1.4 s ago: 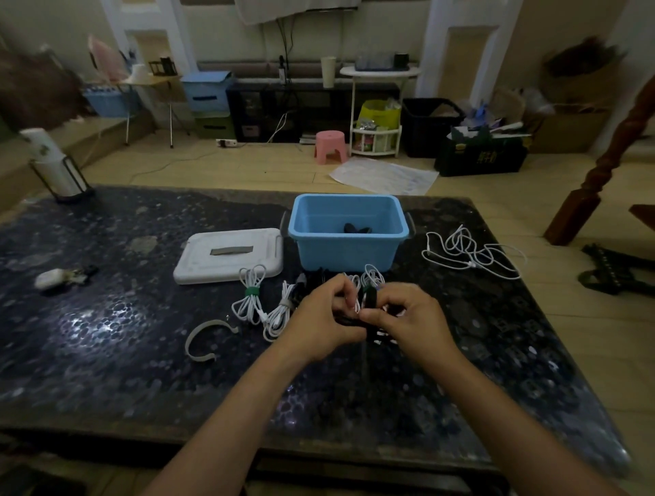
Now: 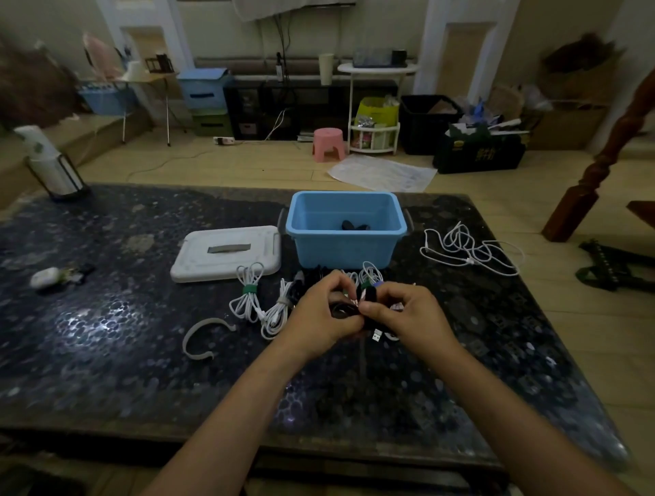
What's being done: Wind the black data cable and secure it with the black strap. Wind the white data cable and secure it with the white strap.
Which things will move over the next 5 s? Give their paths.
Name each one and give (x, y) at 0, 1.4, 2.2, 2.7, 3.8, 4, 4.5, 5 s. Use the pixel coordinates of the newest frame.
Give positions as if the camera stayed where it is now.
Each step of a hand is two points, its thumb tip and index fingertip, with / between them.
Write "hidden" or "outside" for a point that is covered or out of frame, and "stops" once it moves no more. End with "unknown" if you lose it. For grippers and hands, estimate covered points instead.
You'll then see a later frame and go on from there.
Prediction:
coiled black data cable with black strap: (354, 313) (359, 316) (360, 314) (344, 315) (332, 326) hidden hidden hidden
left hand: (362, 322)/(352, 300) (370, 330)/(356, 294) (362, 319)/(356, 301) (349, 320)/(349, 304) (329, 289)/(331, 270) (353, 286)/(356, 268) (393, 271)/(396, 257) (380, 268)/(385, 254)
right hand: (359, 306)/(366, 311) (360, 306)/(365, 298) (360, 300)/(359, 309) (344, 320)/(347, 318) (326, 314)/(337, 312) (341, 313)/(342, 305) (435, 265)/(432, 256) (435, 266)/(440, 257)

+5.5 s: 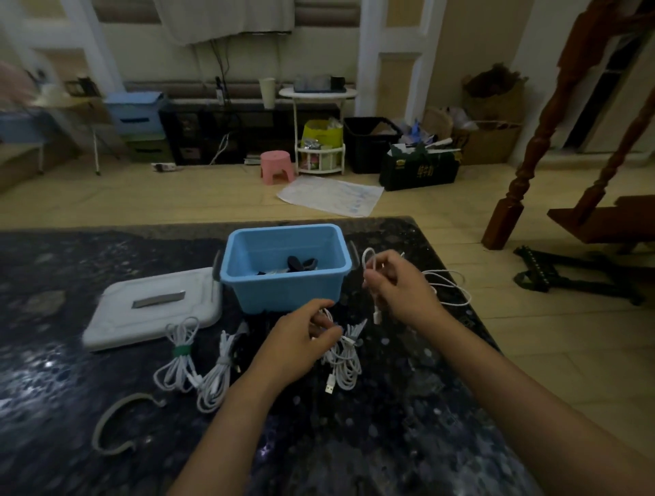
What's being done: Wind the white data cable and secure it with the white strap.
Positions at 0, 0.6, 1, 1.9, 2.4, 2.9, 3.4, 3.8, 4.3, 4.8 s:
long white data cable: (377, 276) (280, 332) (242, 335) (243, 347) (187, 381) (227, 379) (242, 365) (236, 350) (234, 354) (219, 340)
left hand: (342, 328)/(337, 301) (232, 359)/(251, 380) (189, 401)/(210, 391) (254, 361)/(256, 384) (160, 318)/(180, 362) (223, 357)/(246, 392) (239, 367)/(230, 405) (227, 350)/(226, 392) (236, 346)/(247, 400) (217, 331)/(251, 364)
right hand: (364, 270)/(366, 269) (260, 335)/(259, 333) (231, 353)/(231, 368) (239, 384)/(233, 376) (235, 410)/(251, 423) (275, 369)/(282, 379) (279, 357)/(310, 370) (270, 357)/(274, 372) (229, 389)/(237, 398) (208, 431)/(214, 447)

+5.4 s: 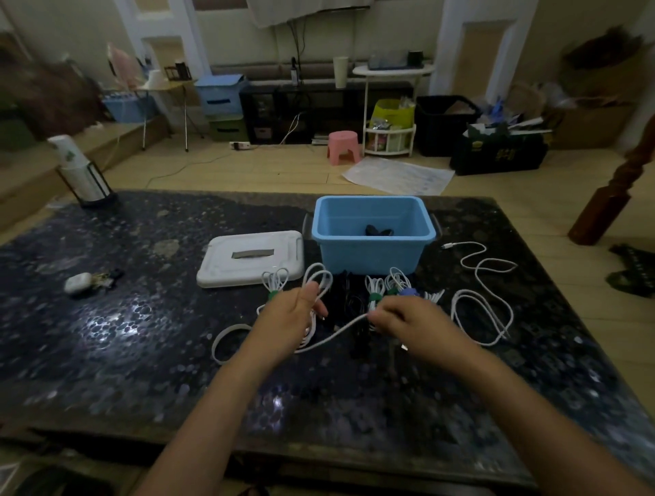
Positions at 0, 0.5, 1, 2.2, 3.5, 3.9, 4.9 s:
long white data cable: (316, 288) (345, 303) (329, 288) (324, 278) (355, 295) (354, 290) (317, 274)
left hand: (311, 277)/(325, 314) (343, 298)/(330, 336) (327, 289)/(319, 325) (316, 273)/(333, 310) (348, 287)/(360, 330) (347, 290)/(341, 326) (308, 267)/(309, 300)
right hand: (368, 312)/(384, 331) (372, 297)/(387, 317) (379, 302)/(379, 316) (338, 326)/(336, 331) (367, 298)/(383, 317) (369, 299)/(381, 318) (396, 285)/(405, 297)

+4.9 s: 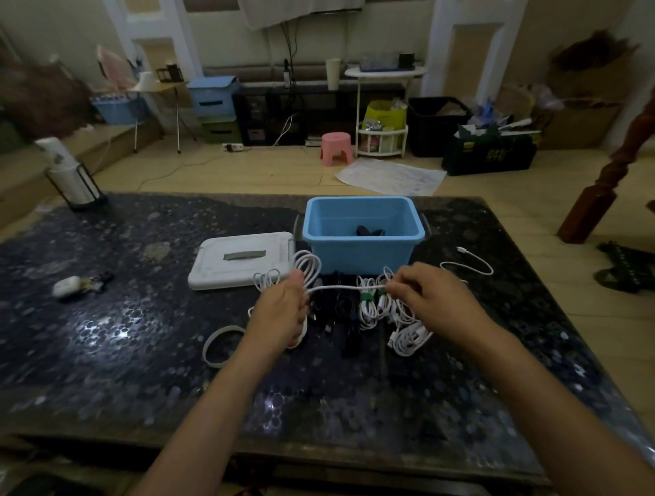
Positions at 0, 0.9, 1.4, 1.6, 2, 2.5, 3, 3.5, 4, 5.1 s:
long white data cable: (306, 274) (347, 289) (312, 275) (334, 282) (343, 286) (302, 260) (319, 268) (346, 294) (316, 270) (340, 280)
left hand: (298, 268)/(299, 299) (344, 290)/(338, 331) (308, 272)/(316, 313) (332, 281)/(339, 317) (341, 293)/(343, 324) (297, 266)/(318, 286) (307, 267)/(328, 292) (334, 291)/(343, 322) (305, 269)/(316, 296) (331, 275)/(336, 310)
right hand: (385, 284)/(393, 296) (365, 279)/(374, 303) (366, 289)/(367, 318) (350, 292)/(351, 318) (335, 307)/(336, 315) (305, 340)/(311, 352) (354, 304)/(365, 316) (366, 280)/(378, 299) (375, 278)/(386, 300) (330, 296)/(341, 310)

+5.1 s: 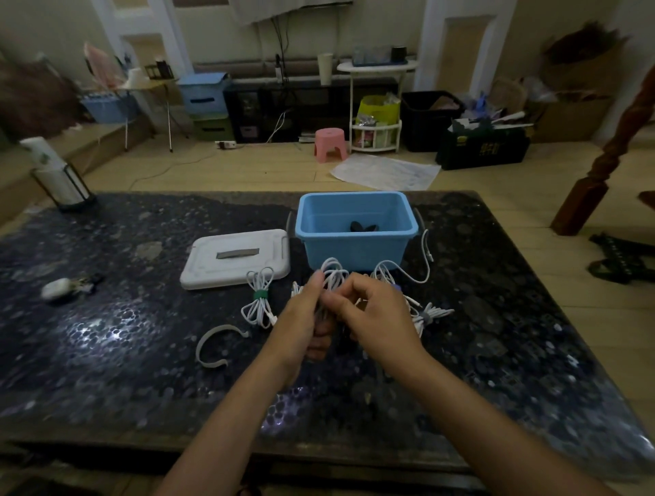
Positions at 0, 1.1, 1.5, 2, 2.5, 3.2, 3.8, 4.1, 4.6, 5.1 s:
long white data cable: (332, 277) (299, 266) (336, 293) (324, 281) (315, 275) (296, 265) (304, 262) (318, 282) (336, 292) (305, 267)
left hand: (323, 272)/(328, 308) (292, 260)/(314, 285) (329, 285)/(340, 325) (318, 278)/(320, 311) (308, 271)/(316, 304) (288, 258)/(310, 290) (299, 256)/(318, 287) (315, 275)/(319, 307) (334, 288)/(337, 325) (304, 266)/(309, 293)
right hand: (322, 293)/(333, 307) (339, 308)/(349, 317) (354, 280)/(362, 297) (362, 277)/(380, 297) (341, 290)/(348, 312) (320, 315)/(323, 332) (303, 340)/(321, 353) (345, 312)/(356, 318) (352, 284)/(367, 307) (371, 277)/(388, 303)

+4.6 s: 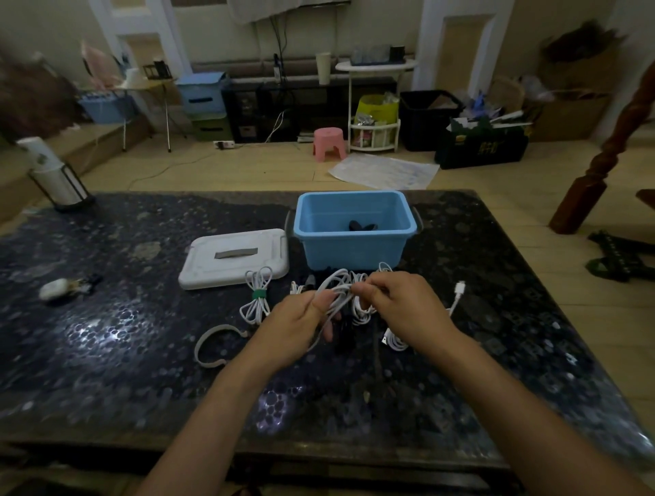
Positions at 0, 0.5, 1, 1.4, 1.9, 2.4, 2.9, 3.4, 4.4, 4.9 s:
long white data cable: (335, 291) (303, 266) (322, 276) (302, 271) (323, 281) (285, 264) (314, 275) (338, 297) (308, 307) (239, 300)
left hand: (332, 287)/(336, 325) (302, 265)/(307, 292) (324, 274)/(326, 307) (312, 271)/(312, 294) (338, 279)/(330, 311) (276, 252)/(305, 273) (315, 271)/(329, 297) (344, 293)/(346, 320) (314, 319)/(321, 322) (236, 312)/(230, 337)
right hand: (350, 283)/(365, 306) (370, 276)/(386, 302) (347, 277)/(350, 304) (341, 292)/(336, 302) (326, 304)/(324, 311) (300, 340)/(304, 348) (337, 331)/(337, 323) (346, 306)/(344, 288) (302, 287)/(315, 307) (233, 290)/(242, 310)

